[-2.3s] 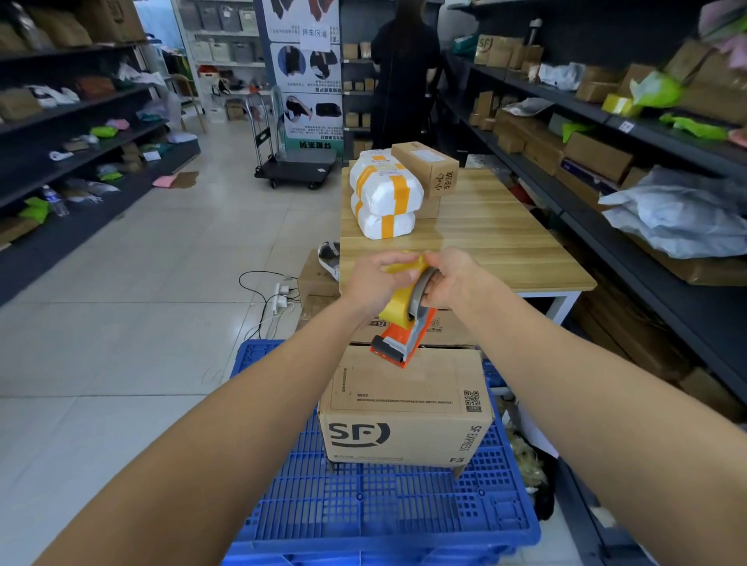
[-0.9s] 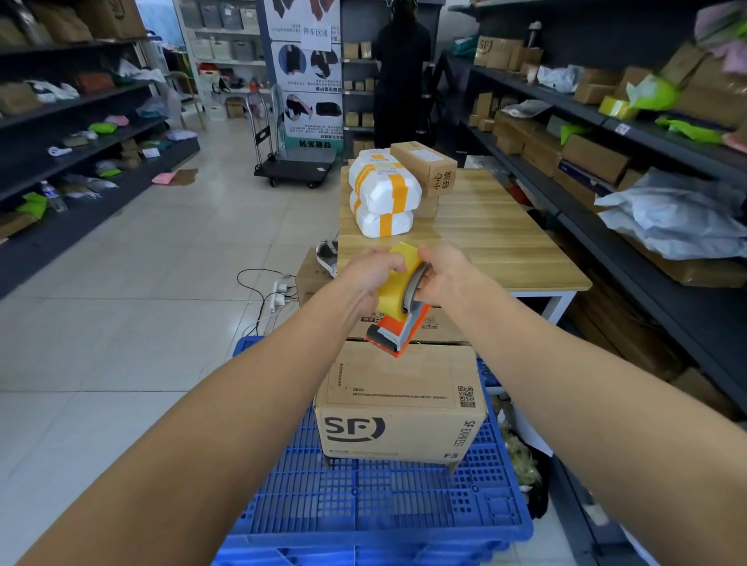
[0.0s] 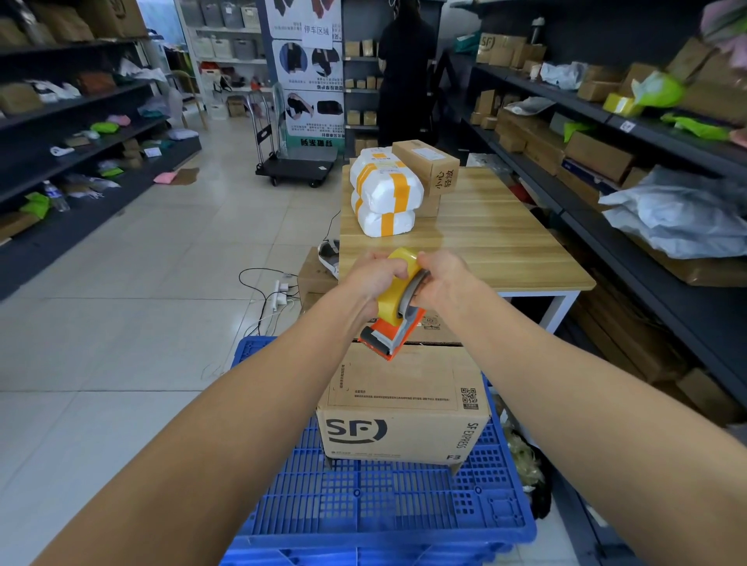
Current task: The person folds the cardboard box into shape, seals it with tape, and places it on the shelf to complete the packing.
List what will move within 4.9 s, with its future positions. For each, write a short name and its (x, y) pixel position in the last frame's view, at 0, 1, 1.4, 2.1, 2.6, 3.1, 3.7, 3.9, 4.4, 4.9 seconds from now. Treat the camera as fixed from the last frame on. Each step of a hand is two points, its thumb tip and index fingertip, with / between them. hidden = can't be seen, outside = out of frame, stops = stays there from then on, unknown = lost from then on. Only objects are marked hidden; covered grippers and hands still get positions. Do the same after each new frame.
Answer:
orange tape dispenser with yellow tape roll: (396, 303) (408, 302) (419, 307) (426, 306) (412, 294) (401, 293) (399, 293) (396, 293) (394, 298) (391, 299)
left hand: (411, 277)/(402, 261) (394, 283)/(410, 249) (412, 273)/(419, 272) (405, 266)/(416, 271) (423, 263)/(422, 258) (414, 263)/(405, 266) (417, 267)/(402, 258) (411, 271)/(399, 262) (410, 270)/(400, 262) (413, 267)/(400, 274)
right hand: (414, 265)/(402, 264) (419, 258)/(412, 259) (422, 262)/(418, 262) (426, 260)/(423, 261) (426, 257)/(412, 257) (416, 260)/(404, 258) (414, 259)/(401, 259) (412, 263)/(401, 259) (408, 260)/(398, 261) (406, 264)/(396, 266)

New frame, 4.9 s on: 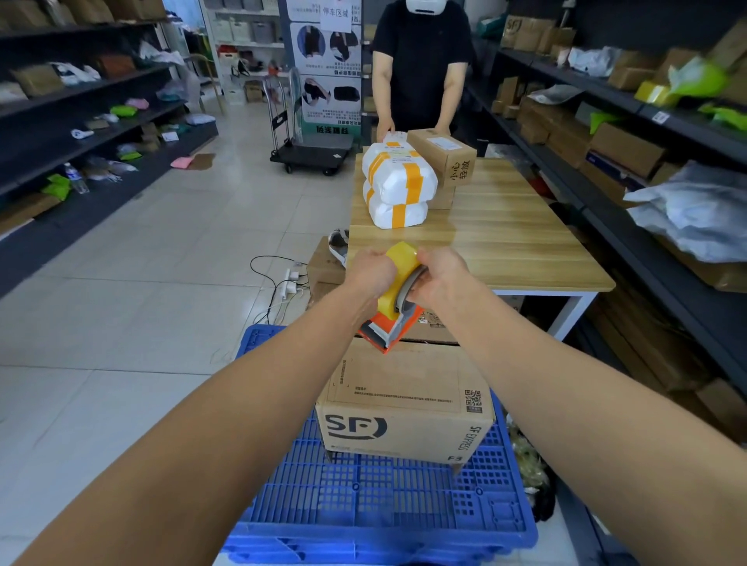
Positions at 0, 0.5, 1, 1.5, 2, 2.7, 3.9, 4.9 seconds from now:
orange tape dispenser with yellow tape roll: (394, 296) (410, 306) (410, 317) (409, 327) (399, 308) (395, 308) (404, 312) (398, 306)
left hand: (418, 263)/(405, 270) (405, 276)/(415, 269) (408, 282)/(412, 284) (395, 280)/(404, 288) (420, 277)/(404, 269) (414, 280)/(404, 269) stops

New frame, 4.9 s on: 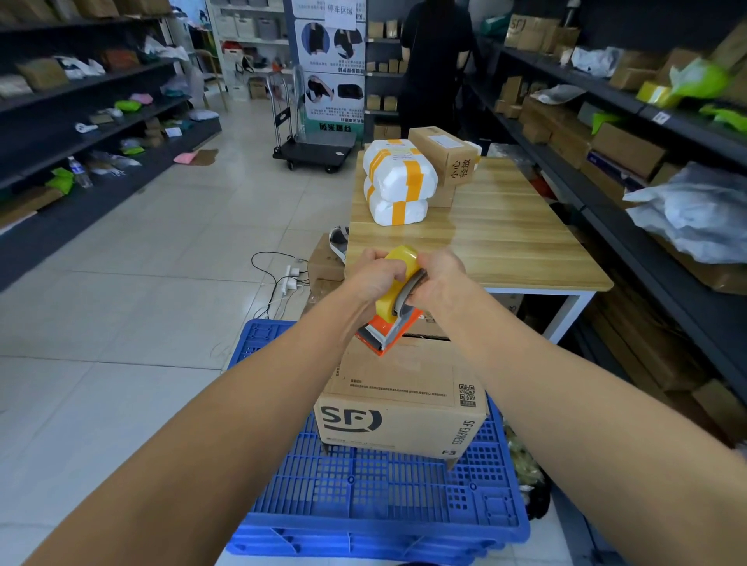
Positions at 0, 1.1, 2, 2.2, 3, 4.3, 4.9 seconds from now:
orange tape dispenser with yellow tape roll: (393, 300) (412, 311) (402, 325) (404, 311) (389, 302) stops
left hand: (407, 278)/(399, 263) (407, 279)/(416, 279) (395, 275)/(405, 283) (408, 264)/(403, 259) (400, 276)/(390, 265) stops

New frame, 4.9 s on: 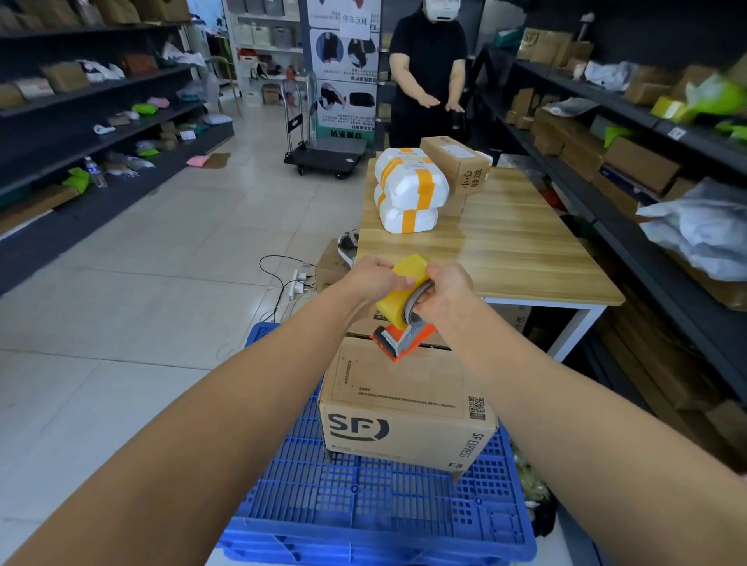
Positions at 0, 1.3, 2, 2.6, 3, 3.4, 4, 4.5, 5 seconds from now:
orange tape dispenser with yellow tape roll: (404, 307) (412, 305) (415, 316) (423, 333) (425, 345) (425, 352) (430, 341) (425, 346) (430, 357)
left hand: (433, 281)/(407, 274) (394, 292)/(393, 285) (420, 292)/(405, 281) (419, 302)/(422, 297) (419, 305)/(419, 309) (417, 309)/(416, 311) (419, 297)/(412, 292) (419, 302)/(398, 294) (410, 302)/(406, 311)
right hand: (421, 270)/(416, 270) (419, 270)/(415, 273) (427, 268)/(424, 271) (433, 279)/(431, 283) (426, 289)/(426, 295) (424, 295)/(419, 298) (421, 265)/(410, 296) (403, 334)/(403, 331) (414, 351)/(407, 345)

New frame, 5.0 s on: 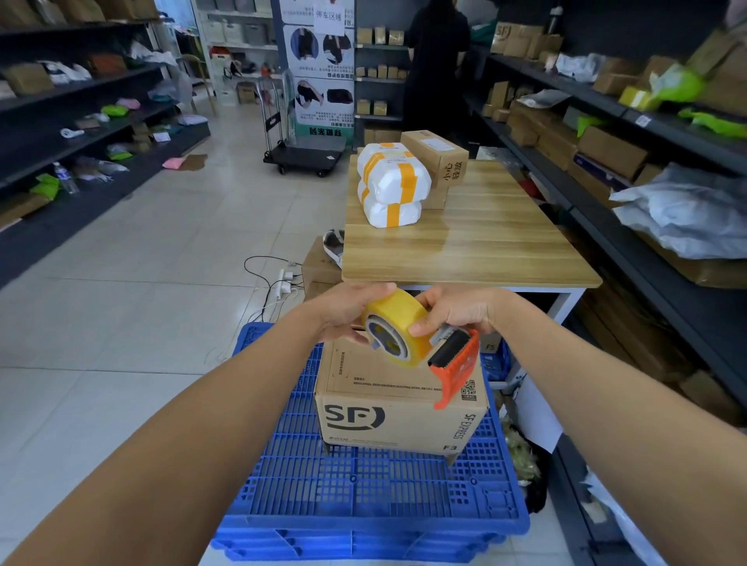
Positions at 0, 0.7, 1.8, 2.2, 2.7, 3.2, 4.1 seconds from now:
left hand: (401, 289)/(396, 299) (410, 308)/(402, 311) (415, 321)/(402, 297) (396, 301)/(397, 315) (391, 297)/(394, 314) (389, 291)/(390, 291) (403, 308)/(406, 316)

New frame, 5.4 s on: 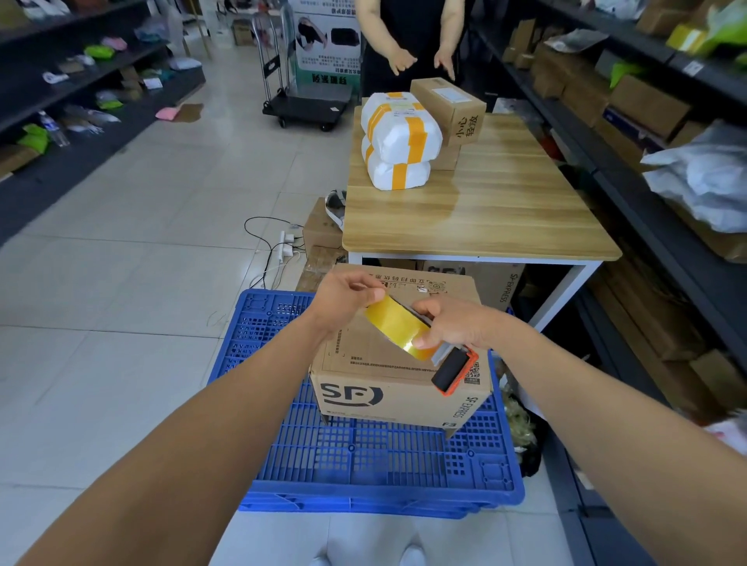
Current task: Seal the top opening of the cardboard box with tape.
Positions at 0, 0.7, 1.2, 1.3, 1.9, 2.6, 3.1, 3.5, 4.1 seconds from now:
orange tape dispenser with yellow tape roll: (425, 343) (432, 352) (449, 354) (450, 356) (466, 347) (491, 324) (476, 310) (455, 296) (463, 284)
left hand: (382, 294)/(385, 291) (383, 270)/(386, 276) (411, 333)/(410, 319) (411, 336)/(406, 326) (381, 295)/(387, 294) (433, 299)/(388, 295) (395, 302)/(382, 288) (388, 286)/(373, 263) (372, 262)/(355, 235)
right hand: (411, 347)/(404, 332) (411, 342)/(415, 338) (414, 343)/(436, 334) (412, 342)/(427, 347) (412, 304)/(432, 349) (441, 295)/(460, 322) (489, 292)/(440, 311) (415, 278)/(433, 298) (432, 275)/(460, 299)

